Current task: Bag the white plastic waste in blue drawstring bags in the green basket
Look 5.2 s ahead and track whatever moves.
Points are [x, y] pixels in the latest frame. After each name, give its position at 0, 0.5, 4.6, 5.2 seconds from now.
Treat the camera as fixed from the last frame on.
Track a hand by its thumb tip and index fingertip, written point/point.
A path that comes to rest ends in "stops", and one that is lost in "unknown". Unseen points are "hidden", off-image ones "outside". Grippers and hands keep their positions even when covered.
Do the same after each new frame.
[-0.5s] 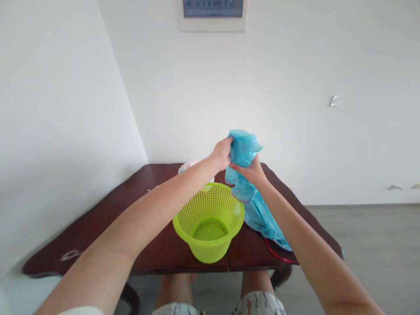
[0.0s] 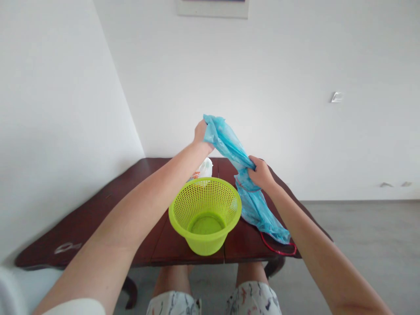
green plastic basket: [205, 214] [205, 214] hidden [197, 212]
blue drawstring bag: [259, 212] [259, 212] [259, 212] [242, 187]
blue drawstring bag: [230, 147] [255, 173] [266, 189] [241, 191]
right hand: [248, 172]/[245, 169] [262, 188]/[261, 190] [287, 200]/[291, 192] [244, 189]/[246, 192]

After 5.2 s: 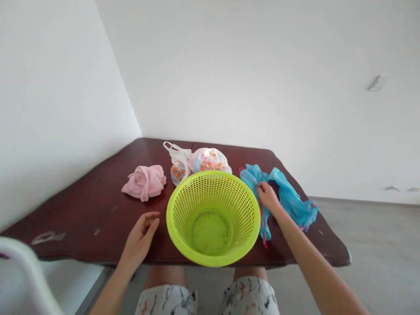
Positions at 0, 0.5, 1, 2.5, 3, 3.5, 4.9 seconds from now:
blue drawstring bag: [256, 186] [290, 149] [244, 194] [220, 240] [222, 230] [220, 212] [232, 211]
left hand: [163, 217]/[159, 216] [196, 129]/[207, 145] [214, 142]/[214, 157] [203, 189]/[205, 184] [210, 216]/[202, 214] [209, 187]/[216, 175] [204, 191]/[211, 184]
right hand: [256, 187]/[258, 191] [280, 72]/[283, 92] [280, 120]/[276, 144] unknown

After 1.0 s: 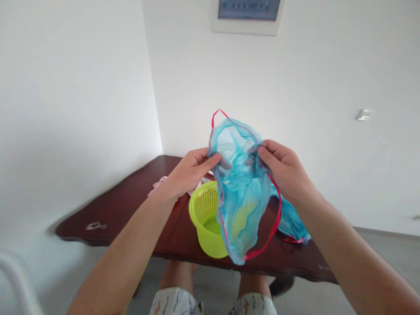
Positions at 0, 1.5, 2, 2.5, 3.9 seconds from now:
blue drawstring bag: [241, 188] [226, 230] [228, 229] [226, 216] [236, 215]
left hand: [226, 155]/[225, 163] [215, 188]/[217, 185] [219, 214]/[212, 213] [218, 192]/[224, 183] [215, 193]/[220, 189]

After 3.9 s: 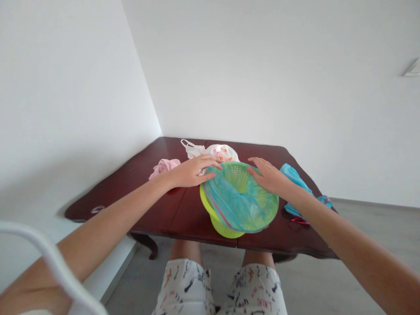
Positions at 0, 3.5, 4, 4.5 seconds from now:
left hand: [215, 177]/[221, 172] [215, 218]/[223, 192] [205, 168]/[190, 156] [187, 149]/[184, 146]
right hand: [247, 168]/[245, 164] [231, 192]/[227, 197] [306, 235]/[303, 239] [299, 231]/[291, 238]

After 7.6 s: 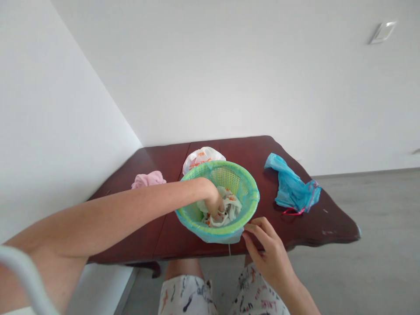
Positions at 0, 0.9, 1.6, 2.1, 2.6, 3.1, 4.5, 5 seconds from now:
blue drawstring bag: [218, 203] [220, 204] [218, 212] [216, 207] [213, 207] [214, 206] [209, 202] [210, 199]
small white plastic bag with handles: [222, 207] [197, 222] stops
right hand: [247, 234]/[240, 229] [269, 213]/[266, 213] [244, 236]/[243, 241] [255, 228]/[254, 238] [238, 239]/[237, 252] [251, 234]/[249, 253] [243, 188]/[244, 189] [242, 183]/[246, 181]

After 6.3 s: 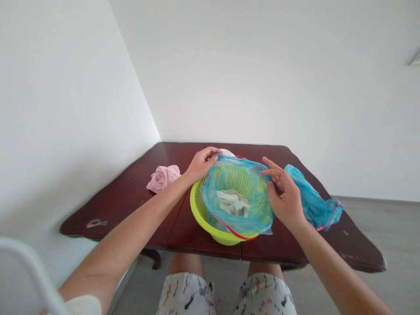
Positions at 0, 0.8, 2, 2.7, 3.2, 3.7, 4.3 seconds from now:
blue drawstring bag: [238, 196] [241, 203] [245, 201] [230, 187] [225, 190] [223, 203] [219, 203]
left hand: [221, 158]/[222, 154] [241, 171]/[235, 170] [238, 175]/[235, 171] [202, 124]/[189, 142] [175, 117]/[176, 135] [235, 155]/[241, 130] [233, 133]/[229, 154]
right hand: [264, 183]/[262, 175] [275, 229]/[269, 247] [297, 236]/[295, 246] [310, 182]/[314, 191] [306, 174]/[305, 164] [245, 166]/[232, 165] [241, 167]/[227, 171]

